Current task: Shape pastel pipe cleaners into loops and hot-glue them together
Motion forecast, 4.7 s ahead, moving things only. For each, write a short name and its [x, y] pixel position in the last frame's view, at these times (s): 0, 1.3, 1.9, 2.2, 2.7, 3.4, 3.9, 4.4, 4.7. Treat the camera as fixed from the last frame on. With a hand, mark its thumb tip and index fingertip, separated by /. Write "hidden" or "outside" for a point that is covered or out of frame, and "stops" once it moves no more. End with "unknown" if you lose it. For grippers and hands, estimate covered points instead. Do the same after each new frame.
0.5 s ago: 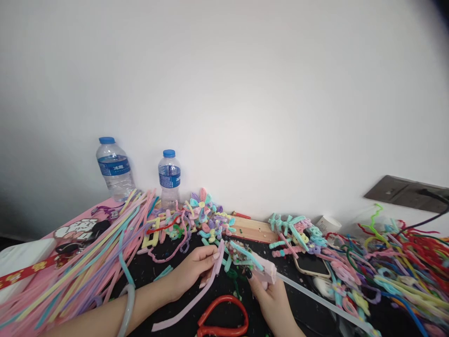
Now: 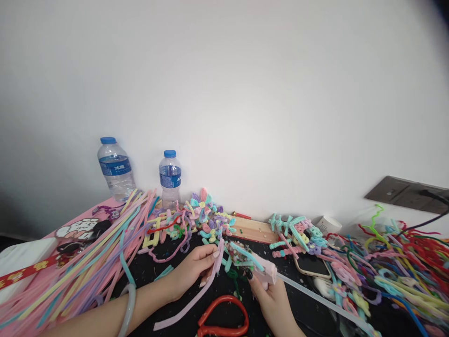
lilac pipe cleaner: [213, 276] [211, 271] [211, 269] [211, 269] [211, 270] [220, 272] [222, 278] [226, 271] [225, 271]
pale pink hot glue gun: [261, 268] [259, 271] [258, 273] [257, 273] [260, 269] [248, 265] stops
left hand: [222, 252]/[214, 267] [221, 244]/[216, 257] [219, 242]/[212, 255] [219, 242]/[213, 254] [217, 240]/[211, 255] [223, 251]/[217, 267] [226, 259]/[218, 274] [226, 259]/[221, 273] [228, 266]/[224, 274]
right hand: [248, 272]/[249, 290] [247, 276]/[237, 265] [246, 277]/[237, 270] [245, 278]/[237, 277] [253, 273]/[247, 266] [234, 298]/[220, 289] [224, 305]/[213, 296] [236, 296]/[226, 297] [233, 299]/[222, 294]

